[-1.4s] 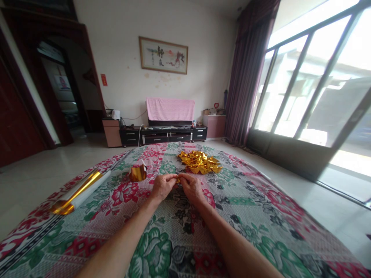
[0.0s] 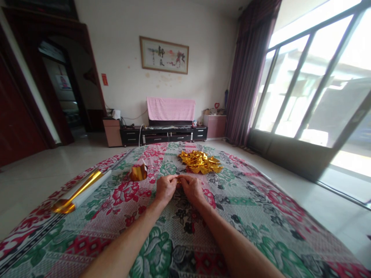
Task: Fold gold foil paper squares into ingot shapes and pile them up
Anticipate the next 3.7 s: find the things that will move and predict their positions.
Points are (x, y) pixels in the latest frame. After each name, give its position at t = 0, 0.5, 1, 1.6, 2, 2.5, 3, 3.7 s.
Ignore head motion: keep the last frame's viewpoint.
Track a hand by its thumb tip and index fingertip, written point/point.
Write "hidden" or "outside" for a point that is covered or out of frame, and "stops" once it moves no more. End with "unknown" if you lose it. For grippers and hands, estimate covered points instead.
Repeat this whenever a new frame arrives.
left hand: (176, 178)/(179, 176) (176, 178)/(179, 177) (177, 178)/(180, 177) (176, 178)/(179, 177) (175, 178)/(179, 177) (175, 178)/(178, 178) (172, 173)/(175, 179) (169, 170)/(171, 176)

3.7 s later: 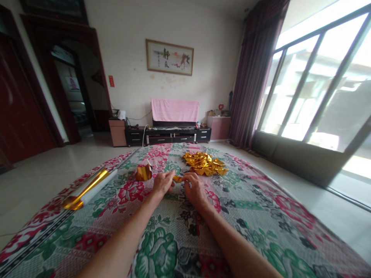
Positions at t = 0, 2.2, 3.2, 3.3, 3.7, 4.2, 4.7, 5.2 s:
small folded gold foil ingot: (178, 179) (225, 175) stops
left hand: (173, 171)/(175, 177) (220, 173)/(222, 174) (221, 173)/(224, 173) (221, 173)/(224, 173) (222, 172)/(223, 175) (223, 173)/(224, 174) stops
right hand: (188, 182)/(182, 181) (227, 174)/(225, 166) (232, 177)/(234, 171) stops

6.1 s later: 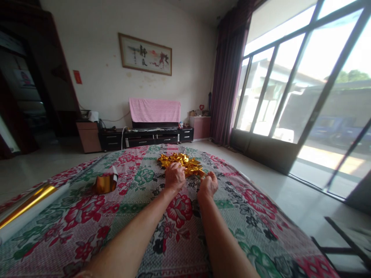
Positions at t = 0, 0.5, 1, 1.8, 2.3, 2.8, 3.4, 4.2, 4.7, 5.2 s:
small folded gold foil ingot: (201, 175) (199, 171) (195, 173) (194, 173) (196, 174) (197, 173) (204, 182) (179, 175) (169, 176) (168, 177)
left hand: (183, 171)/(186, 171) (163, 179)/(168, 179) (162, 183)/(167, 182) (162, 183)/(167, 183) (162, 183)/(167, 183) (163, 183)/(167, 183) (163, 183)/(168, 184) (169, 180)/(171, 175) (167, 178)/(167, 170) (164, 178)/(169, 176)
right hand: (207, 177)/(209, 171) (201, 175)/(199, 167) (200, 177)/(196, 170) (199, 177)/(193, 170) (198, 175)/(195, 171) (202, 174)/(198, 167) (209, 178)/(205, 177) (190, 176)/(186, 174) (172, 180)/(170, 184) (170, 177)/(170, 171)

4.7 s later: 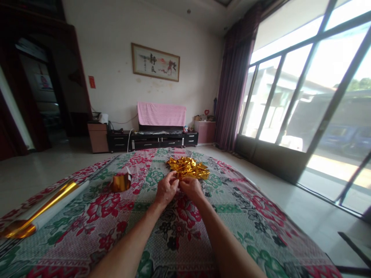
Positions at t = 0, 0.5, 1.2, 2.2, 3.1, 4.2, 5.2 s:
left hand: (177, 180)/(177, 172) (175, 180)/(179, 178) (174, 181)/(177, 180) (174, 181)/(178, 180) (174, 181)/(178, 179) stops
right hand: (182, 182)/(179, 186) (181, 180)/(180, 174) (181, 181)/(177, 181) (182, 181)/(176, 183) (183, 182)/(177, 184) (185, 180)/(180, 179) (182, 183)/(177, 183)

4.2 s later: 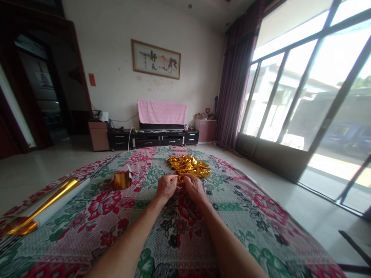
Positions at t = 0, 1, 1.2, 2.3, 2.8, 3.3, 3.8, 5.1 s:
small folded gold foil ingot: (179, 180) (178, 179) (179, 177) (209, 175) (208, 175) (207, 175) (207, 175) hidden
left hand: (175, 178)/(179, 176) (173, 178)/(176, 176) (174, 174)/(177, 179) (177, 182)/(180, 180) (177, 182)/(180, 181) (177, 182)/(180, 181) (177, 182)/(179, 180) (121, 173)/(116, 164)
right hand: (187, 178)/(181, 177) (183, 181)/(178, 181) (186, 179)/(182, 180) (215, 177)/(210, 176) (213, 177)/(209, 177) (213, 177)/(209, 177) (213, 179)/(209, 174) (143, 184)/(141, 180)

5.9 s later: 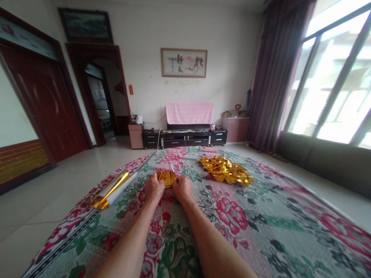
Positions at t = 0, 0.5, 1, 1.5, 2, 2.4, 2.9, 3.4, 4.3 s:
curled stack of gold foil squares: (166, 178) (166, 178) (168, 177) (168, 178) (166, 174) (155, 173) (151, 175) (147, 175) (147, 175)
single gold foil square: hidden hidden hidden hidden (169, 181) (173, 180) (173, 179) (177, 173) (183, 173)
left hand: (160, 179)/(158, 177) (161, 177)/(159, 174) (161, 177)/(159, 175) (160, 175)/(158, 172) (158, 176)/(156, 171) (149, 176)/(145, 171) (148, 175)/(143, 172) (161, 174)/(167, 165) (172, 179)/(177, 177)
right hand: (175, 180)/(175, 183) (176, 181)/(174, 184) (177, 181)/(176, 185) (178, 183)/(175, 185) (180, 180)/(176, 184) (183, 179)/(179, 184) (183, 177)/(179, 182) (186, 174)/(181, 176) (187, 173)/(189, 167)

